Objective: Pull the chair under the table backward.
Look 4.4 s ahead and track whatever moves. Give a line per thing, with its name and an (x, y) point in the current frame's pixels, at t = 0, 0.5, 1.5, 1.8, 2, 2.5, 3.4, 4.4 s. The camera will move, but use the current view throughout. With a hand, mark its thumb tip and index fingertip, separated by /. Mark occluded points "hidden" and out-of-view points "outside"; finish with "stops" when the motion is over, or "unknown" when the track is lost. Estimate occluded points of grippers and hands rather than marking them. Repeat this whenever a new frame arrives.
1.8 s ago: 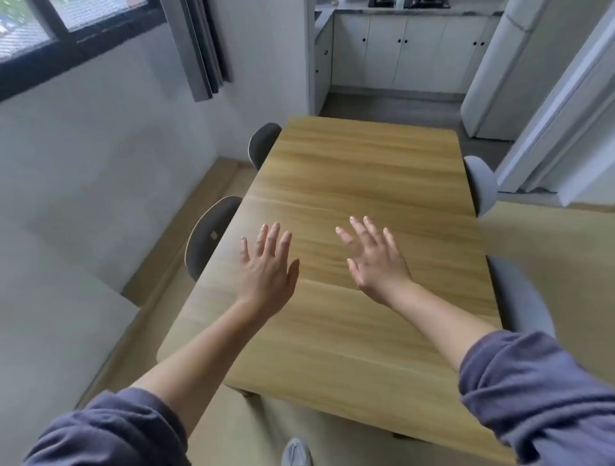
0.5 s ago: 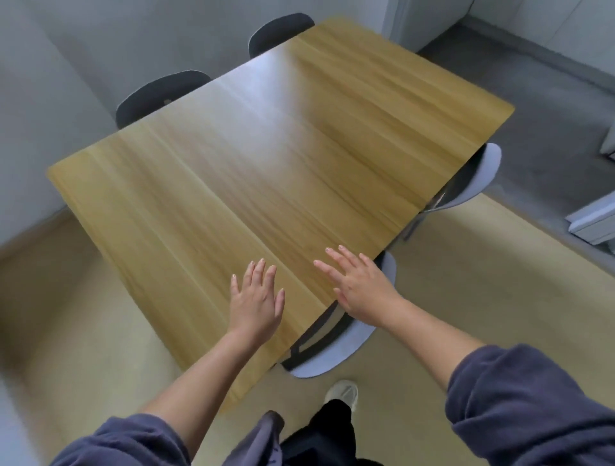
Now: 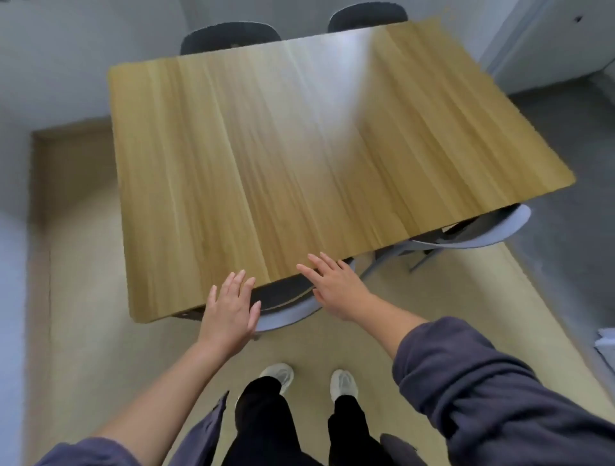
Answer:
gray plastic chair: (286, 306) (287, 302) (293, 319) (294, 333) (296, 347) (302, 370) (327, 426) outside
left hand: (257, 300)/(250, 280) (263, 334)/(269, 329) (279, 383)/(278, 376) (282, 416)/(283, 411) (287, 443)/(287, 437) outside outside outside
right hand: (314, 285)/(301, 261) (331, 307)/(310, 298) (350, 347)/(342, 350) (356, 381)/(352, 386) (361, 408)/(361, 411) (385, 452)/outside outside outside

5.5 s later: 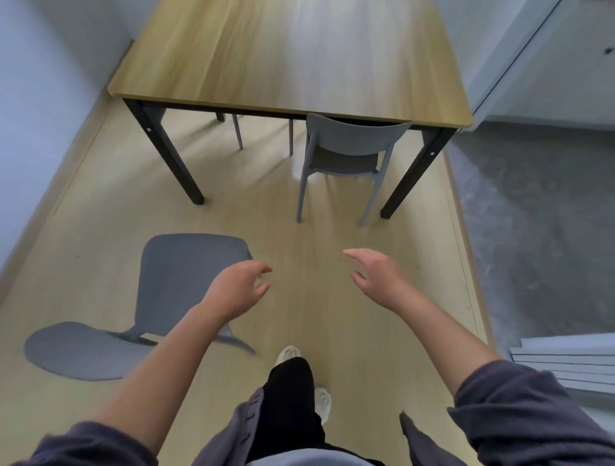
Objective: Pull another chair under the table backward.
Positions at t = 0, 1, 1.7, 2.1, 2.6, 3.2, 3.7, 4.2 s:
gray plastic chair: (346, 154) (351, 158) (348, 170) (348, 179) (350, 198) (350, 222) (350, 251) (350, 280)
left hand: (268, 280)/(270, 266) (329, 123)/(338, 125) (326, 135)/(335, 143) (327, 155)/(336, 162) (334, 189)/(349, 193) (335, 220)/(344, 227) (335, 258)/(341, 266) (337, 310)/(345, 315)
right hand: (354, 272)/(345, 252) (395, 129)/(381, 130) (398, 138)/(393, 140) (403, 157)/(399, 159) (417, 183)/(416, 186) (424, 220)/(420, 223) (428, 266)/(424, 268) (435, 315)/(434, 320)

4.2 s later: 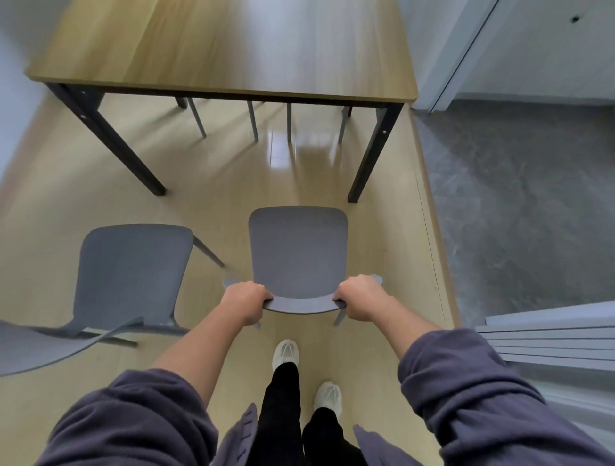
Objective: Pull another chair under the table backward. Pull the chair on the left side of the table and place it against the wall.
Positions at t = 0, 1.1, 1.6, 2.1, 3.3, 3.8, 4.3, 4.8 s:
gray plastic chair: (300, 267) (299, 302) (292, 289) stops
gray plastic chair: (315, 121) (315, 121) (315, 121) (315, 121) (315, 121) (315, 121) (315, 121) outside
left hand: (251, 298)/(263, 303) (283, 361)/(280, 350) (416, 285)/(411, 277) (494, 175)/(507, 170) outside outside outside outside
right hand: (354, 299)/(350, 303) (362, 358)/(354, 361) (486, 286)/(470, 274) (580, 170)/(576, 160) outside outside outside outside

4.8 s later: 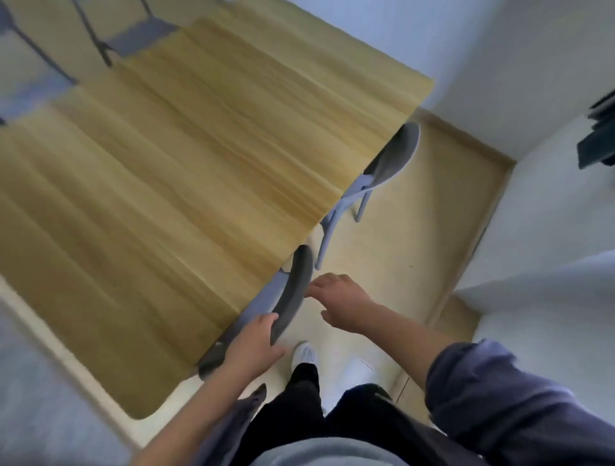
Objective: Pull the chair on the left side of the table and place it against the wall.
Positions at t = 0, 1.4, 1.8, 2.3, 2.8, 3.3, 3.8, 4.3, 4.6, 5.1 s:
gray plastic chair: (272, 307) (280, 328) (283, 330) (284, 333) (297, 336) (322, 356) (325, 362) (352, 385) (364, 394) (390, 423)
left hand: (285, 341)/(275, 312) (301, 382)/(299, 372) (310, 403)/(269, 391) (319, 358)/(319, 354) (345, 370)/(353, 359) (388, 404)/(399, 392) (399, 406)/(409, 397) (443, 445)/(439, 437) (462, 459)/(459, 452) outside
right hand: (325, 303)/(305, 289) (334, 300)/(318, 321) (342, 300)/(319, 328) (338, 284)/(318, 318) (356, 292)/(339, 327) (384, 311)/(372, 346) (393, 317)/(381, 353) (429, 344)/(420, 384) (438, 352)/(435, 394) (471, 381)/(472, 430)

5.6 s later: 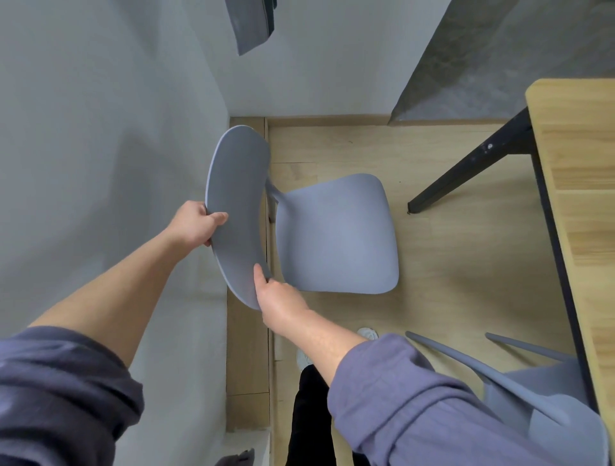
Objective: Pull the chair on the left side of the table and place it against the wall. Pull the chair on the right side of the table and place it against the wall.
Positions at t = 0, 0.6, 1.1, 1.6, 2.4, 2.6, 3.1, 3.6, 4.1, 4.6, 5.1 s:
gray plastic chair: (300, 231) (296, 231) (296, 232) (304, 243) stops
gray plastic chair with sticker: (538, 404) (538, 404) (538, 404) (538, 404) (522, 432) (522, 428) (503, 416) (496, 423) (474, 429) (455, 437) (416, 444)
left hand: (224, 215)/(222, 223) (219, 211)/(218, 219) (218, 247)/(215, 241) (335, 407)/(334, 391) outside outside outside outside outside outside outside
right hand: (276, 304)/(259, 259) (267, 306)/(252, 260) (333, 329)/(313, 286) (476, 454)/(457, 400) outside outside outside outside outside outside outside

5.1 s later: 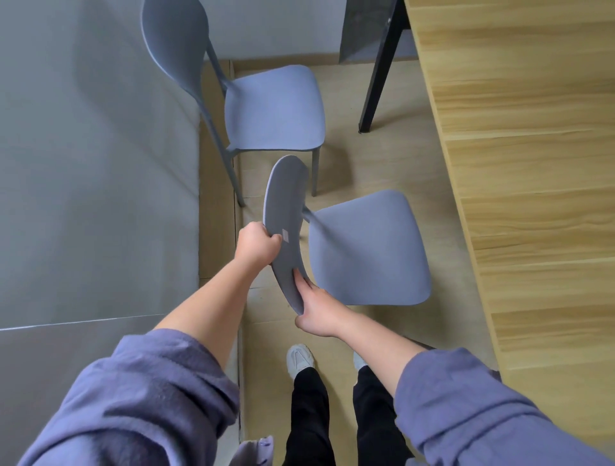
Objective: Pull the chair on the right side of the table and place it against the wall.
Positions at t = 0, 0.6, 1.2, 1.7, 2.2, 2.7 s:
gray plastic chair with sticker: (338, 246) (281, 249) (253, 259) (247, 261) (245, 264) (242, 258)
left hand: (274, 235)/(272, 241) (193, 235)/(191, 240) (145, 256)/(141, 257) (129, 260)/(128, 257) (123, 259)/(119, 257) (146, 251)/(116, 242)
right hand: (301, 314)/(295, 266) (213, 318)/(216, 265) (159, 339)/(175, 282) (158, 327)/(162, 278) (146, 324)/(148, 275) (208, 295)/(208, 253)

